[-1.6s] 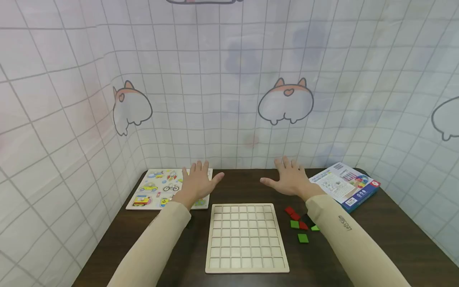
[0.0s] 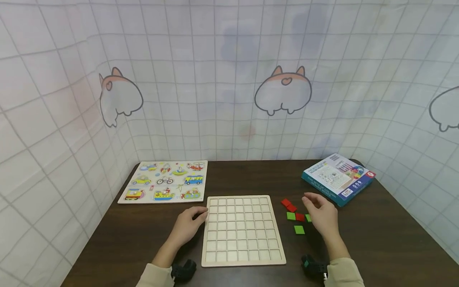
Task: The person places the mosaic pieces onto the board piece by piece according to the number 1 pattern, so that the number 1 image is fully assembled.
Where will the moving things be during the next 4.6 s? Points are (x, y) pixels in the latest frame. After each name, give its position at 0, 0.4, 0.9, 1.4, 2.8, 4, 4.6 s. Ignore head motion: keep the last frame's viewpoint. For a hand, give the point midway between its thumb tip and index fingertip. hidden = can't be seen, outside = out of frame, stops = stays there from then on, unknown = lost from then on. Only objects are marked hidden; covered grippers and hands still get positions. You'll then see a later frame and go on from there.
yellow mosaic piece: (323, 222) (323, 222) (323, 222) (323, 220) (323, 215) (295, 210) (283, 212)
right hand: (301, 193) (320, 203) (324, 215) (319, 220) (320, 214) (292, 207) (280, 211)

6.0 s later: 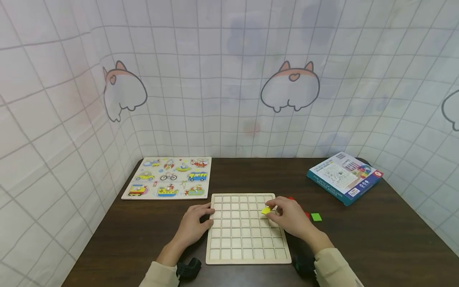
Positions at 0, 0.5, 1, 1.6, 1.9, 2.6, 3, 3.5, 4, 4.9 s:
yellow mosaic piece: (266, 210) (260, 208) (246, 205) (238, 204) stops
right hand: (263, 208) (257, 206) (244, 204) (238, 201) (237, 201) (233, 203) (233, 203) (234, 203) (235, 201) (255, 207)

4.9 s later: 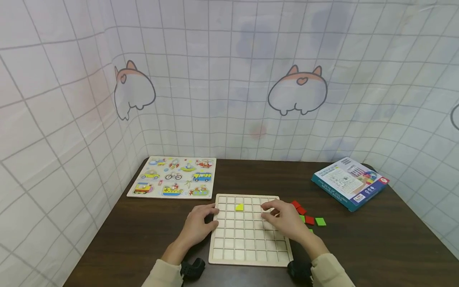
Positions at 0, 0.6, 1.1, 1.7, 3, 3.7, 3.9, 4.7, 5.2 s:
red square mosaic piece: (310, 220) (310, 220) (310, 220) (310, 220) (310, 219) (312, 217) (313, 214) (281, 213) (268, 209)
right hand: (259, 209) (279, 205) (303, 201) (310, 211) (307, 218) (309, 215) (309, 213) (279, 211) (267, 208)

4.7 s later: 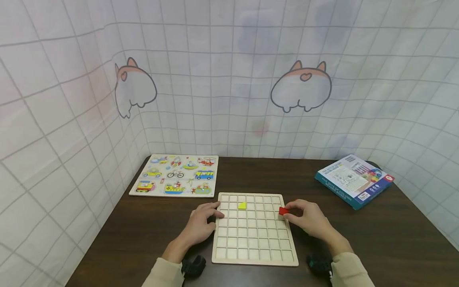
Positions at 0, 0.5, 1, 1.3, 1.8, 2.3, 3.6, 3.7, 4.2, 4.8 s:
red square mosaic piece: (284, 211) (271, 208) (261, 204) (255, 203) (254, 206) stops
right hand: (282, 210) (269, 206) (260, 202) (256, 202) (254, 204) (252, 205) (250, 205) (250, 205) (253, 201) (269, 202)

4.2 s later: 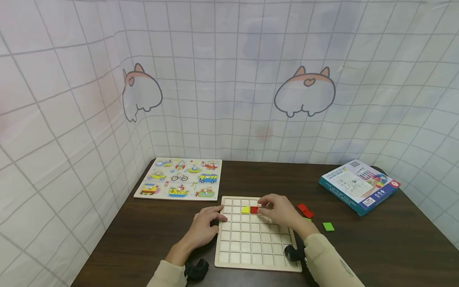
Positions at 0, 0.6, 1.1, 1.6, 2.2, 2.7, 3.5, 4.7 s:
right hand: (256, 205) (272, 206) (298, 204) (309, 212) (306, 209) (306, 210) (310, 212) (308, 213)

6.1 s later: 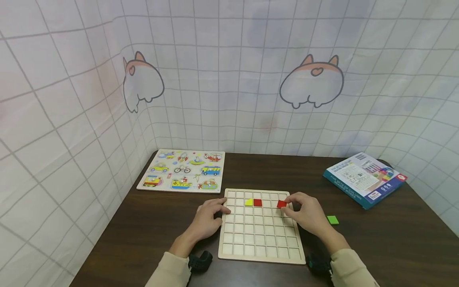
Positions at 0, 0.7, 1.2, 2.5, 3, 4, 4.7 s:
red square mosaic piece: (282, 204) (271, 206) (260, 208) stops
right hand: (281, 204) (270, 206) (260, 207) (258, 210) (258, 209) (282, 200) (303, 192)

